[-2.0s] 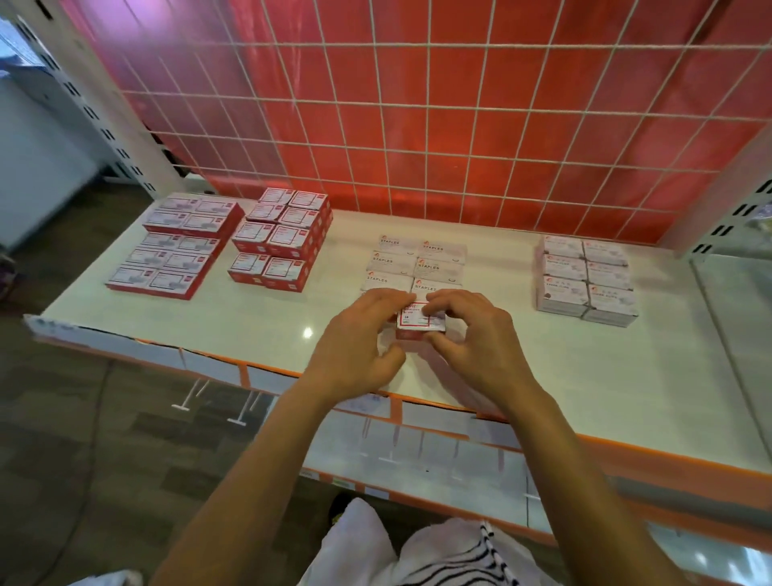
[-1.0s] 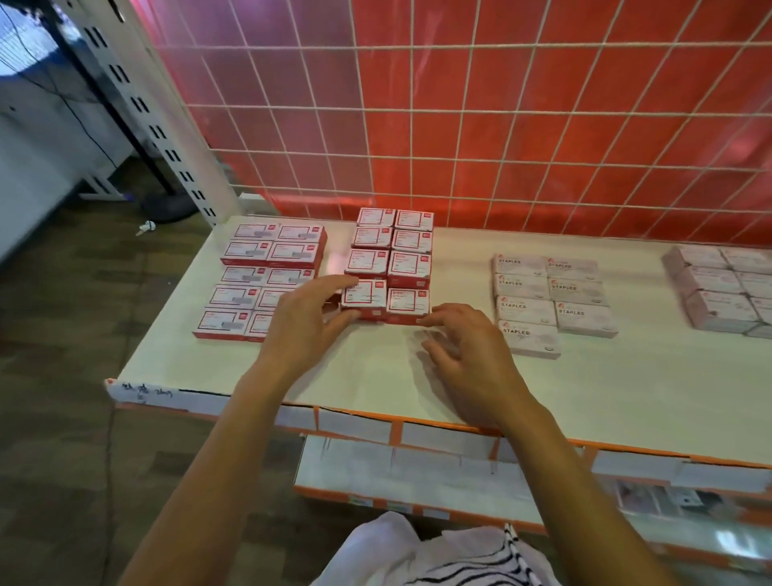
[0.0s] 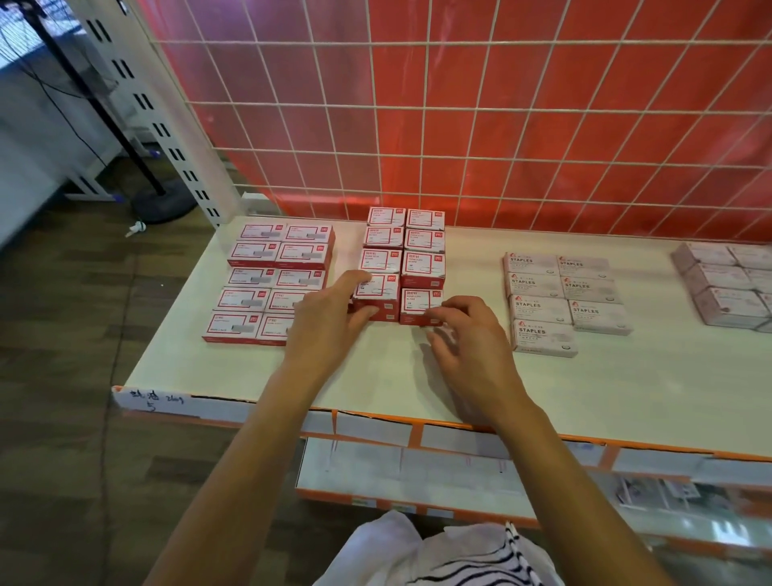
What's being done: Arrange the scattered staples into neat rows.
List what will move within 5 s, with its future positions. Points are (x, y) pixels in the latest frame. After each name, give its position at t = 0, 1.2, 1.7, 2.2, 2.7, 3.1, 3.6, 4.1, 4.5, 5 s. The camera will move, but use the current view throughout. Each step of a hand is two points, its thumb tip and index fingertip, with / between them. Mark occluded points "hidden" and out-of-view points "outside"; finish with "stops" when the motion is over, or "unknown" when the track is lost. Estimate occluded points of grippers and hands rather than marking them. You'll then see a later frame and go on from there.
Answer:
left hand: (376, 307)/(366, 271) (416, 313)/(393, 274) (589, 349)/(588, 303) outside outside outside outside outside outside outside
right hand: (430, 331)/(426, 304) (446, 338)/(444, 312) (616, 368)/(609, 339) outside outside outside outside outside outside outside

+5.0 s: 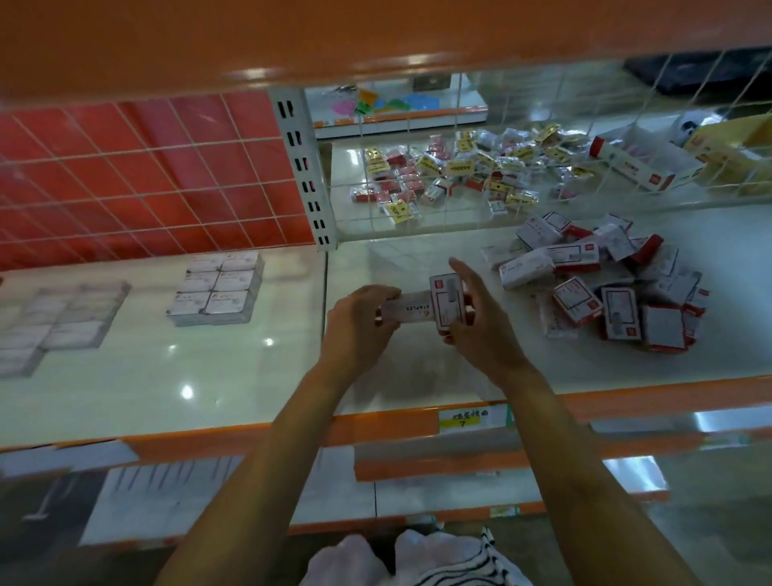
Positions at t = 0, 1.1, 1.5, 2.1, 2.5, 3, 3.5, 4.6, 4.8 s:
white staples box: (408, 308) (131, 386) (103, 377) (54, 368) (6, 371) outside outside outside outside
flat red and white staple box: (448, 301) (135, 406) (123, 387) (84, 354) (19, 351) outside outside outside outside
left hand: (399, 323)/(397, 293) (100, 415)/(99, 369) (75, 397)/(69, 356) (38, 381)/(21, 355) outside outside outside outside outside
right hand: (449, 316)/(450, 258) (122, 453)/(126, 365) (120, 410)/(125, 366) (85, 371)/(88, 336) (23, 372)/(29, 335) outside outside outside outside

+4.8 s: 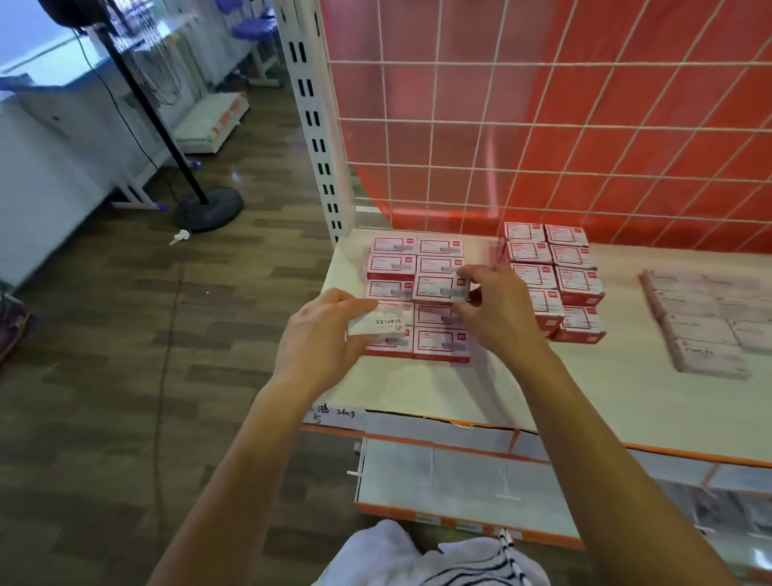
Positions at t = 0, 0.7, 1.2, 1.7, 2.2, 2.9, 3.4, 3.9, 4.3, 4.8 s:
white staples box: (376, 320) (384, 309) (394, 309) (458, 278) (644, 305) outside outside outside stops
left hand: (377, 332)/(375, 292) (383, 320)/(383, 281) (390, 321)/(386, 281) (474, 296)/(445, 268) (611, 322)/(612, 295) (721, 372)/(700, 327) (714, 366)/(691, 320) (712, 362)/(685, 320) (717, 362)/(690, 323) (713, 365)/(688, 329)
right hand: (453, 299)/(456, 263) (451, 298)/(460, 269) (451, 299)/(463, 266) (473, 305)/(473, 272) (625, 320)/(635, 286) outside outside outside outside outside

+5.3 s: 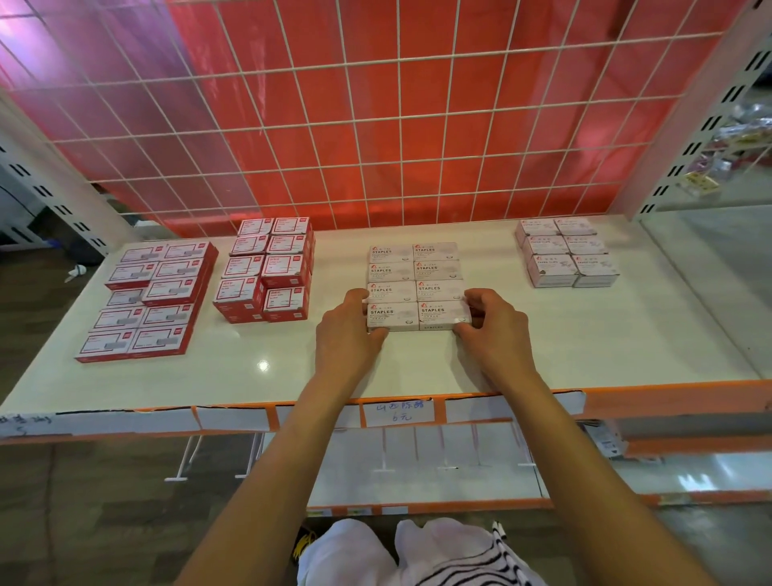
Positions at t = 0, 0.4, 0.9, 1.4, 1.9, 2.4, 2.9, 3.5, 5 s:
left hand: (386, 322)/(371, 294) (375, 320)/(366, 285) (471, 315)/(464, 275) (687, 371)/(686, 327) outside outside outside outside outside
right hand: (459, 321)/(464, 292) (458, 319)/(469, 288) (491, 337)/(510, 311) (700, 389)/(710, 363) outside outside outside outside outside

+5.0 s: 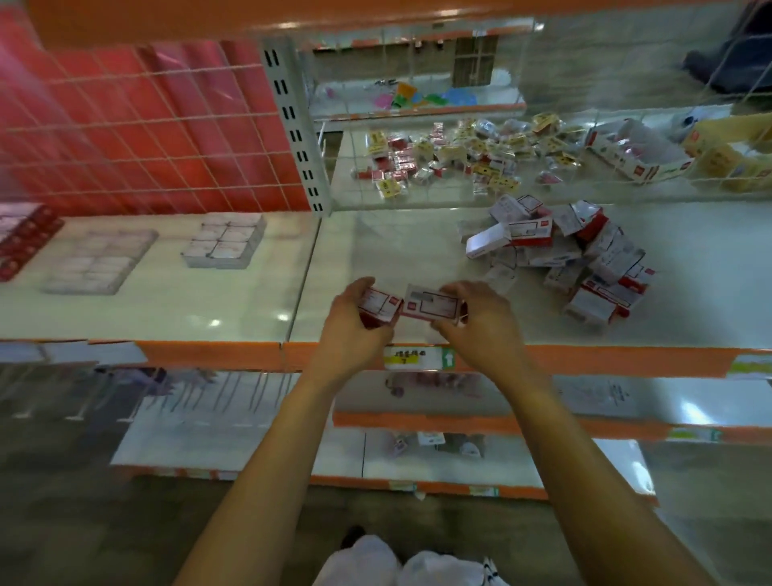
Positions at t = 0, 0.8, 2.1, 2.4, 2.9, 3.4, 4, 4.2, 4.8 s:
small red and white staple box: (380, 307) (73, 368) outside outside outside stops
flat red and white staple box: (433, 306) (131, 360) outside outside outside outside outside outside outside
left hand: (396, 327)/(376, 279) (85, 384)/(64, 350) outside outside outside outside outside outside outside
right hand: (431, 326)/(442, 293) (141, 373)/(143, 337) outside (3, 272)/(21, 247) (9, 272)/(25, 247) outside/(15, 252) outside outside outside

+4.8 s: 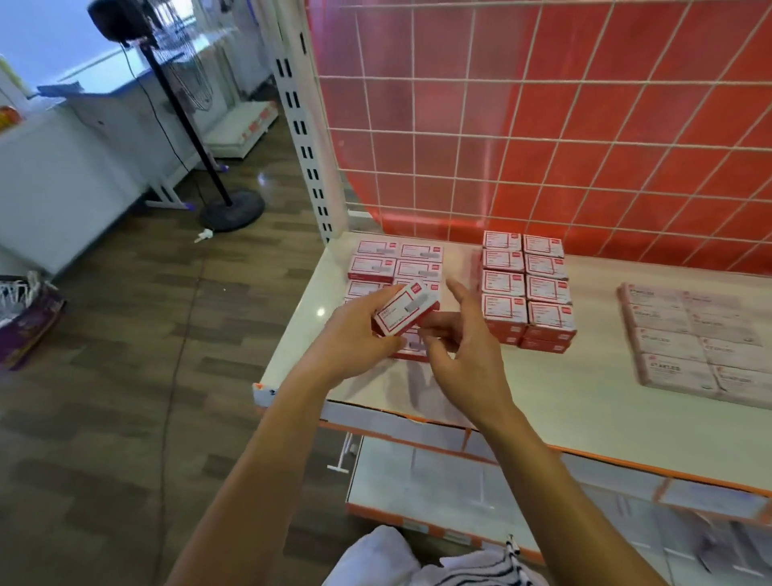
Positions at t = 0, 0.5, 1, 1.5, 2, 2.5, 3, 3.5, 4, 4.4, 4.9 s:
flat red and white staple box: (405, 308) (351, 298) (360, 285) (360, 284) (362, 284) (371, 286) (381, 289) hidden hidden hidden hidden
left hand: (411, 339)/(409, 286) (354, 313)/(349, 278) (358, 297)/(351, 257) (361, 289)/(357, 255) (361, 291)/(355, 249) (383, 279)/(381, 237) (603, 351)/(618, 309) outside outside outside outside
right hand: (418, 333)/(436, 278) (407, 321)/(412, 291) (410, 307)/(420, 278) (412, 306)/(422, 279) (406, 311)/(413, 284) (426, 305)/(439, 269) (624, 371)/(635, 332) outside outside outside outside

